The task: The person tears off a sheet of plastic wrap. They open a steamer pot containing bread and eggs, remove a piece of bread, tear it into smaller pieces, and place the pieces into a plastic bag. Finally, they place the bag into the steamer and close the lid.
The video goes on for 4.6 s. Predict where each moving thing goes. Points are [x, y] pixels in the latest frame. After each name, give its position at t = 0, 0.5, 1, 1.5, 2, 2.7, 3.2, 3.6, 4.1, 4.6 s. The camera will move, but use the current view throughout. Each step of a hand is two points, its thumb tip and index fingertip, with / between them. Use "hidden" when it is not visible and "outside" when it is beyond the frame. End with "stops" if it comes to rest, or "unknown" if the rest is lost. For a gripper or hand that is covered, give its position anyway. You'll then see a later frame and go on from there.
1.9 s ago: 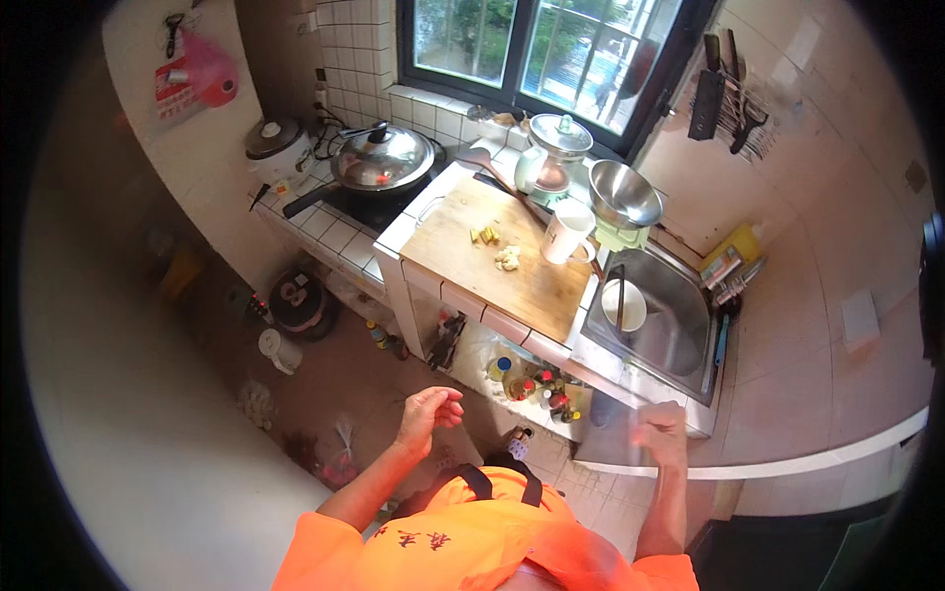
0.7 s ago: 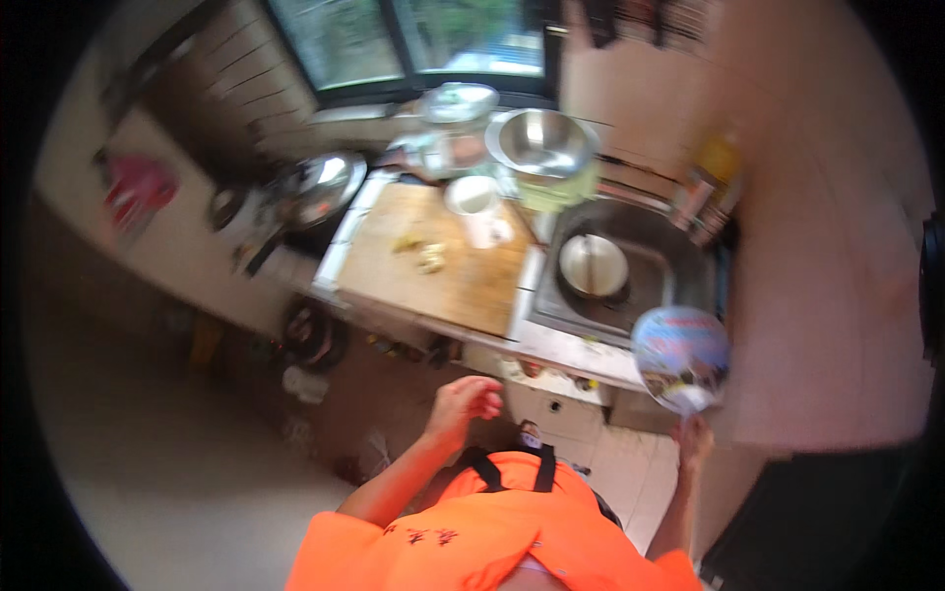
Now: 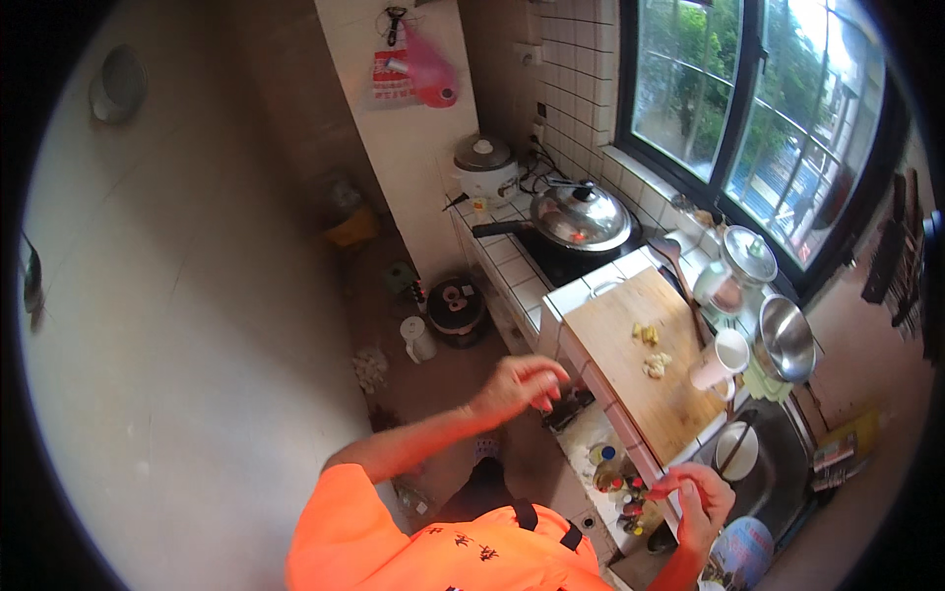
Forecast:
roll of plastic bags with blue end: [397, 66] [397, 66] [403, 65] [380, 38] [385, 97] [516, 289] [538, 335] [532, 286] [516, 252] [517, 258]
clear plastic bag: hidden hidden hidden hidden hidden hidden [590, 344] [598, 343] [539, 323] [544, 317]
left hand: [554, 377]/[564, 377] [398, 89]/[390, 88] [414, 63]/[401, 65] [374, 29]/[363, 28] [380, 85]/[385, 75] [545, 260]/[560, 278] [574, 307]/[583, 325] [567, 284]/[578, 286] [534, 283]/[555, 285] [549, 273]/[558, 279]
right hand: [685, 485]/[673, 474] [517, 266]/[511, 267] [499, 237]/[496, 246] [502, 243]/[497, 248] [479, 159]/[493, 147] [547, 310]/[544, 316] [632, 343]/[618, 340] [680, 379]/[664, 381] [603, 339]/[641, 326] [582, 316]/[576, 323]

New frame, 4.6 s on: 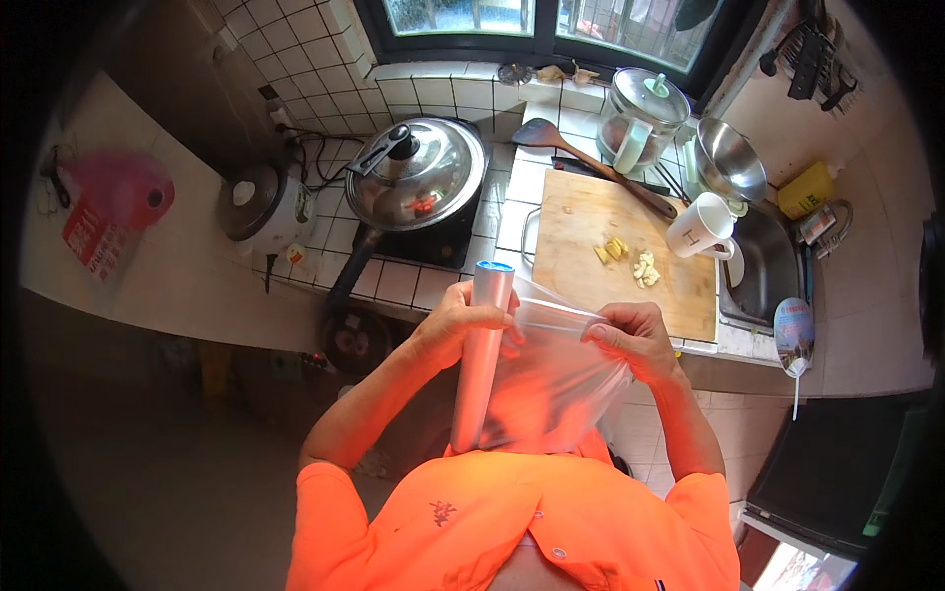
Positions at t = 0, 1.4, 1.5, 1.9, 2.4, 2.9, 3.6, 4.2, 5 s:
roll of plastic bags with blue end: [480, 356] [443, 294] [437, 293] [335, 281] hidden hidden [56, 219] [47, 224] hidden
clear plastic bag: [558, 369] [615, 329] [622, 336] [657, 353] [608, 337] [562, 335] [530, 342] [529, 349] [524, 363]
left hand: [512, 318]/[515, 305] [435, 225]/[436, 227] [410, 216]/[412, 218] [310, 228]/[308, 223] unknown
right hand: [594, 330]/[588, 338] [685, 294]/[680, 297] [702, 295]/[698, 299] [736, 299]/[736, 305] [610, 279]/[609, 286] [588, 302]/[583, 302] [556, 304]/[554, 308] [566, 308]/[561, 310] [553, 325]/[551, 329]

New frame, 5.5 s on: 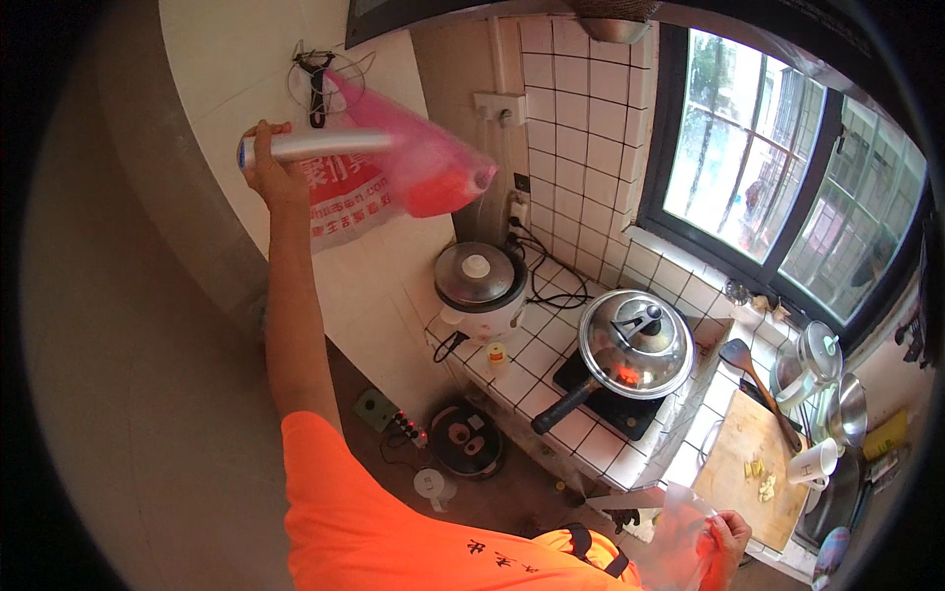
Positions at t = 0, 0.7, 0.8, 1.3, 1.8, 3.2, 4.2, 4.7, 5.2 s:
roll of plastic bags with blue end: [316, 145] [293, 132] [292, 132] [323, 166] [334, 118] [375, 183] stops
clear plastic bag: [679, 538] [678, 537] [676, 536] [673, 535] [668, 536] [714, 509] [740, 538] [696, 538] [678, 523]
left hand: [269, 128]/[258, 129] [271, 104]/[243, 111] [271, 107]/[244, 112] [289, 152]/[288, 155] [346, 93]/[331, 104] [410, 247]/[407, 230] [732, 502]/[726, 509] [689, 447]/[687, 458] [707, 547]/[757, 494]
right hand: [719, 517]/[716, 521] [713, 516]/[709, 520] [711, 512]/[708, 516] [704, 512]/[700, 513] [697, 510]/[694, 514] [741, 469]/[734, 462] [783, 508]/[779, 502] [748, 559]/[745, 556] [714, 531]/[719, 524]

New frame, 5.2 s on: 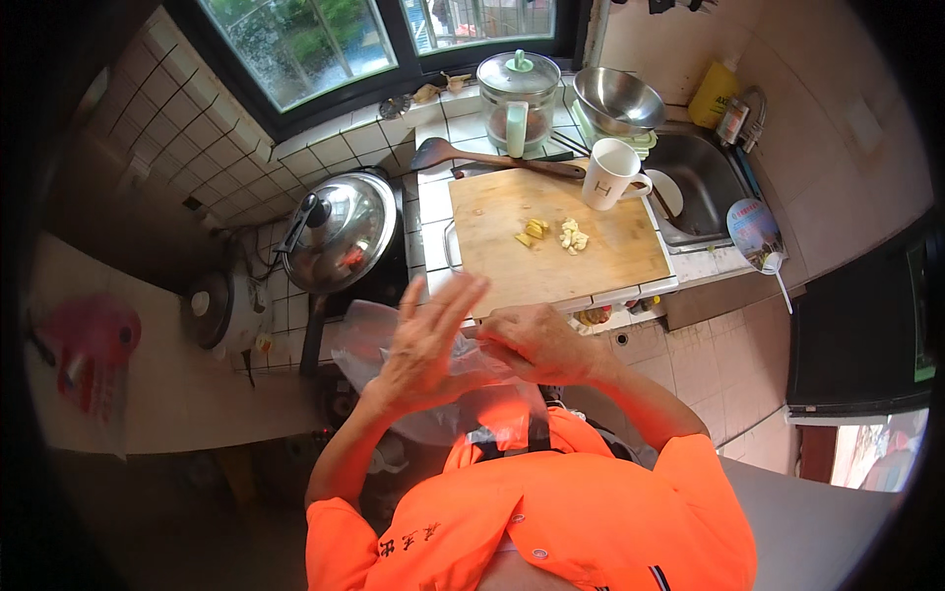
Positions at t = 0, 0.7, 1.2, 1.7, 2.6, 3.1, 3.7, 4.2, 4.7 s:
clear plastic bag: [428, 377] [463, 381] [448, 366] [467, 383] [484, 370] [470, 358] [488, 363] [511, 349] [500, 343]
left hand: [497, 372]/[484, 285] [448, 354]/[446, 348] [464, 369]/[467, 381] [445, 371]/[448, 383] [480, 385]/[473, 361] [450, 368]/[439, 369] [472, 355]/[473, 350] [482, 345]/[472, 341] [461, 350]/[448, 342]
right hand: [492, 349]/[490, 337] [498, 353]/[501, 350] [461, 389]/[474, 378] [479, 358]/[482, 370] [496, 324]/[499, 326] [496, 331]/[491, 340] [515, 349]/[506, 347] [550, 320]/[544, 332] [538, 337]/[539, 330]

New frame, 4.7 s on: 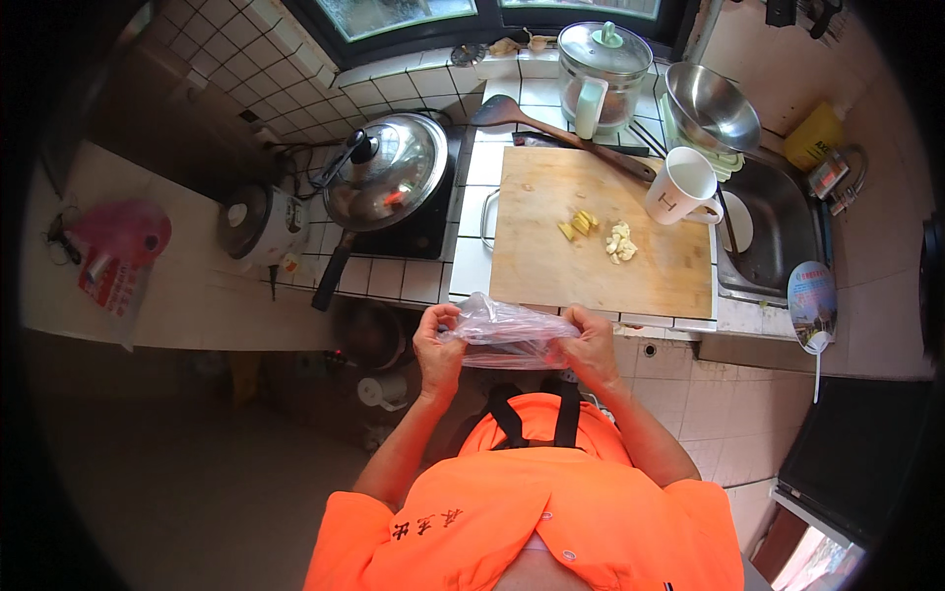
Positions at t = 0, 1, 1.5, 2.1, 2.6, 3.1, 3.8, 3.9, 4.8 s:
clear plastic bag: [509, 332] [512, 337] [532, 323] [539, 327] [546, 335] [458, 337] [289, 318] [280, 316] [280, 278]
steel pot lid with black handle: [384, 170] [384, 170] [384, 170] [384, 170] [384, 170] [384, 170] [376, 172] [374, 171] [429, 89]
left hand: [469, 327]/[458, 315] [509, 321]/[503, 315] [490, 328]/[483, 316] [501, 309]/[496, 308] [499, 330]/[511, 325] [431, 362]/[443, 336] [281, 355]/[280, 326] [269, 349]/[274, 323] [263, 301]/[274, 277]
right hand: [550, 339]/[554, 332] [530, 335]/[524, 331] [571, 315]/[564, 296] [581, 308]/[564, 305] [593, 293]/[578, 300] [492, 303]/[472, 300] [350, 157]/[353, 163] [346, 162]/[354, 165] [429, 165]/[419, 156]

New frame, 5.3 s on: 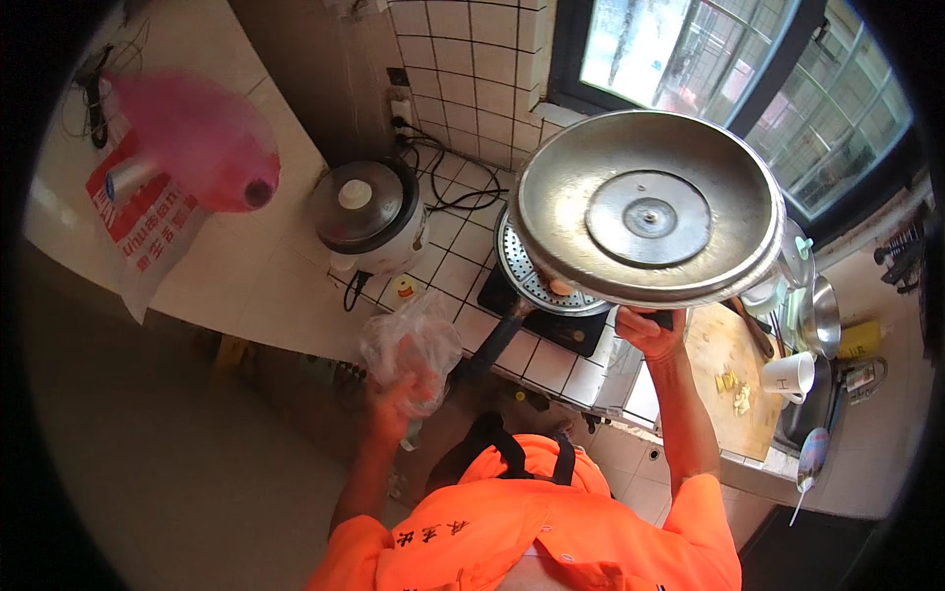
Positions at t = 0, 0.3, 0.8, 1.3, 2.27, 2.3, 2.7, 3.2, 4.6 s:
clear plastic bag: [411, 352] [387, 364] [369, 366] [373, 358] [372, 310] [379, 300] [509, 192] [575, 222] [551, 227]
steel pot lid with black handle: [648, 210] [511, 183] [451, 211] [457, 209] [449, 211] stops
left hand: [407, 380]/[406, 345] [385, 388]/[380, 356] [361, 388]/[359, 363] [364, 384]/[362, 358] [369, 338]/[365, 313] [375, 329]/[370, 305] [503, 227]/[512, 207] [558, 255]/[570, 230] [552, 221]/[557, 217]
right hand: [671, 275]/[655, 305] [554, 246]/[561, 251] [465, 229]/[475, 236] [471, 209]/[471, 221] [507, 260]/[507, 253] [511, 272]/[511, 261] [542, 347]/[535, 337] [579, 379]/[570, 374] unknown

